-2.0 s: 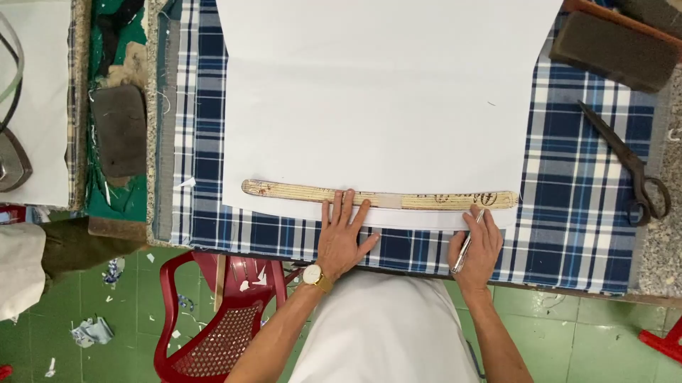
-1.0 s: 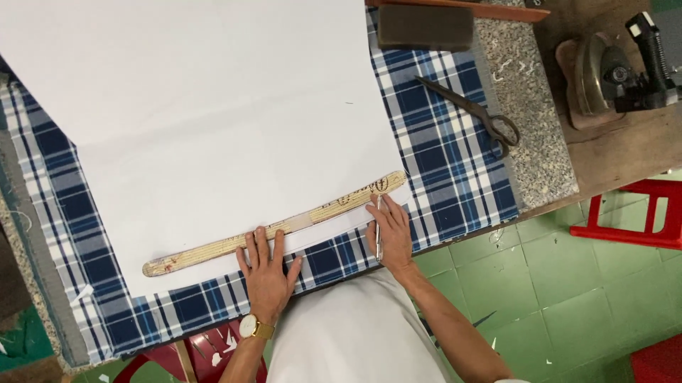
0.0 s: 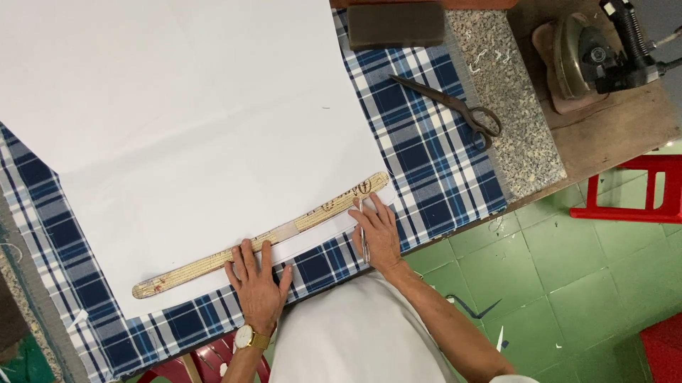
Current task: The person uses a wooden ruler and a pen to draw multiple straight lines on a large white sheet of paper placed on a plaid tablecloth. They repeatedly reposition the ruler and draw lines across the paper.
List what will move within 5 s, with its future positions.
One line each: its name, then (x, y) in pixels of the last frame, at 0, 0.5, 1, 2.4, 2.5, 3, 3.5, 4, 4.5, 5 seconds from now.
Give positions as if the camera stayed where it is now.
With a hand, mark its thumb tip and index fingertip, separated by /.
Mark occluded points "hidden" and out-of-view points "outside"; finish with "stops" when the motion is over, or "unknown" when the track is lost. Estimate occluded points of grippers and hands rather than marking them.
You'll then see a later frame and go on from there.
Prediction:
silver pen: (362, 231) (368, 224) (354, 177) (381, 162) (387, 158) (409, 157) (419, 181) (393, 204) (350, 228) (390, 217)
left hand: (290, 265)/(266, 242) (349, 226)/(346, 204) (359, 218)/(350, 196) (358, 211)/(373, 187) (355, 208)/(374, 184) (349, 203)/(371, 182) (347, 196)/(372, 182) (349, 196)/(374, 185) stops
right hand: (359, 226)/(349, 213) (362, 219)/(352, 204) (338, 186)/(339, 179) (376, 169)/(376, 171) (381, 165)/(382, 169) (404, 165)/(400, 164) (412, 181)/(408, 178) (388, 201)/(389, 193) (343, 230)/(345, 219) (384, 215)/(382, 200)

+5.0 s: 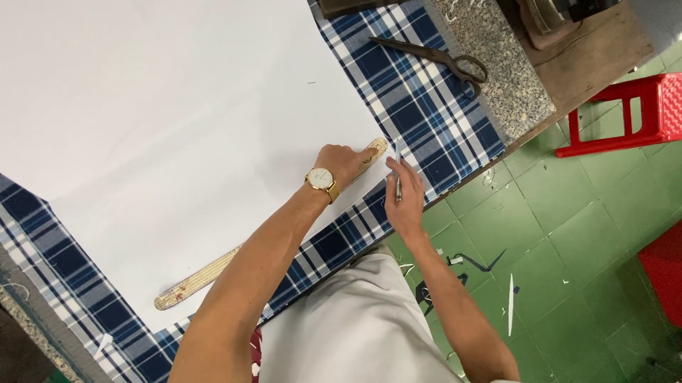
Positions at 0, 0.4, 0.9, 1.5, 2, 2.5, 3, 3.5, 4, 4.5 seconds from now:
silver pen: (397, 177) (386, 159) (388, 159) (378, 199) (332, 221) (356, 237) (348, 190) (351, 184) (341, 209) (206, 321)
left hand: (354, 164)/(374, 154) (349, 174)/(366, 161) (310, 203)/(333, 186) (309, 196)/(341, 180) (311, 195)/(339, 181) (311, 196)/(339, 182) (289, 220)/(307, 203) (206, 273)/(237, 252) (206, 268)/(238, 249) (207, 266)/(240, 250)
right hand: (391, 176)/(386, 161) (382, 166)/(376, 155) (385, 165)/(378, 155) (376, 200)/(372, 188) (323, 218)/(324, 209) (347, 241)/(341, 231) (343, 192)/(338, 182) (346, 192)/(338, 184) (336, 206)/(326, 196) (194, 325)/(182, 320)

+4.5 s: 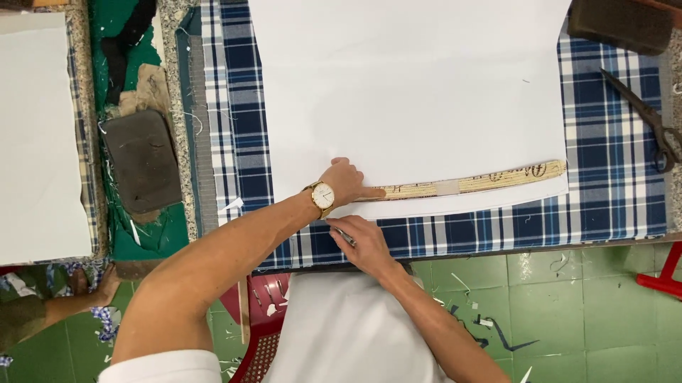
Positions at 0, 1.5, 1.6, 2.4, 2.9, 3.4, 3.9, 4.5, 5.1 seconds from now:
silver pen: (343, 234) (463, 193) (463, 192) (461, 218) (458, 211) (546, 212) (475, 183) (478, 176) (330, 175)
left hand: (347, 191)/(380, 194) (390, 197)/(394, 197) (397, 194)/(399, 195) (410, 190)/(442, 192) (408, 188)/(441, 191) (408, 189)/(440, 190) (382, 197)/(386, 190) (376, 224)/(366, 199) (375, 233)/(365, 199)
right hand: (332, 232)/(325, 222) (457, 208)/(451, 188) (457, 205)/(451, 186) (458, 217)/(454, 212) (453, 209)/(448, 206) (541, 206)/(541, 193) (464, 191)/(468, 178) (470, 183)/(469, 169) (324, 179)/(320, 176)

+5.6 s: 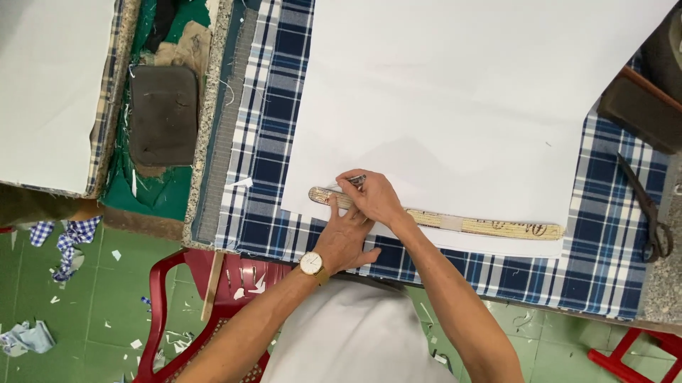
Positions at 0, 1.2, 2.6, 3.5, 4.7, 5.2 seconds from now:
silver pen: (350, 182) (488, 238) (522, 220) (526, 240) (585, 222) (565, 257)
left hand: (377, 249)/(376, 213) (461, 254)/(449, 223) (466, 264)/(453, 223) (493, 252)/(494, 227) (505, 260)/(495, 228) (501, 260)/(491, 231)
right hand: (342, 184)/(338, 182) (481, 252)/(474, 238) (516, 223)/(508, 218) (515, 253)/(511, 239) (580, 222)/(572, 219) (554, 266)/(552, 251)

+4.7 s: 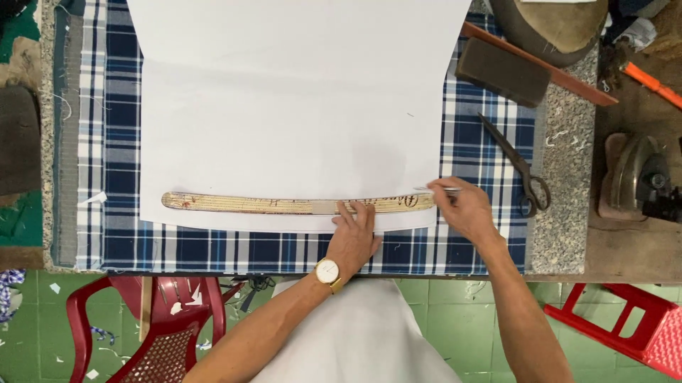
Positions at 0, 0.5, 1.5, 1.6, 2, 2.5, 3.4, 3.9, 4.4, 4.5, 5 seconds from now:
curved wooden ruler: (298, 206) (308, 207) (307, 187) stops
silver pen: (438, 188) (435, 225) (423, 198) (419, 199) stops
left hand: (380, 237)/(368, 207) (373, 238)/(361, 210) (360, 222)/(352, 190) (359, 226)/(351, 193) (333, 225)/(323, 194) (331, 225)/(323, 196) (319, 220)/(304, 191) stops
right hand: (432, 189)/(429, 187) (427, 236)/(419, 221) (409, 209)/(412, 191) (403, 214)/(407, 196) stops

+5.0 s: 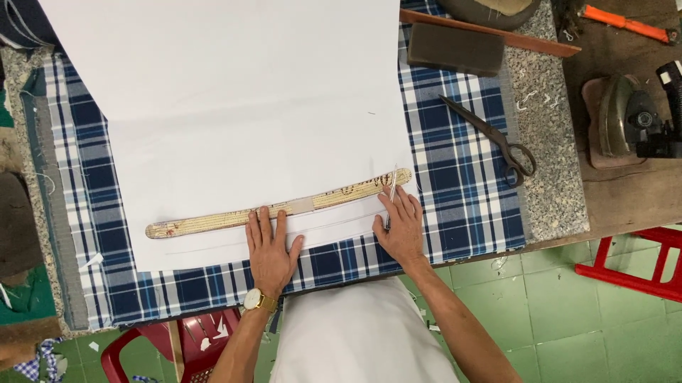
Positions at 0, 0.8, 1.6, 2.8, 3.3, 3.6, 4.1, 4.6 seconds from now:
silver pen: (391, 196) (391, 197) (391, 194) hidden (434, 166) (388, 169) (358, 175) (373, 171)
left hand: (302, 236)/(283, 211) (301, 236)/(283, 211) (345, 221)/(334, 198) (371, 219)/(359, 191) (383, 219)/(369, 187) stops

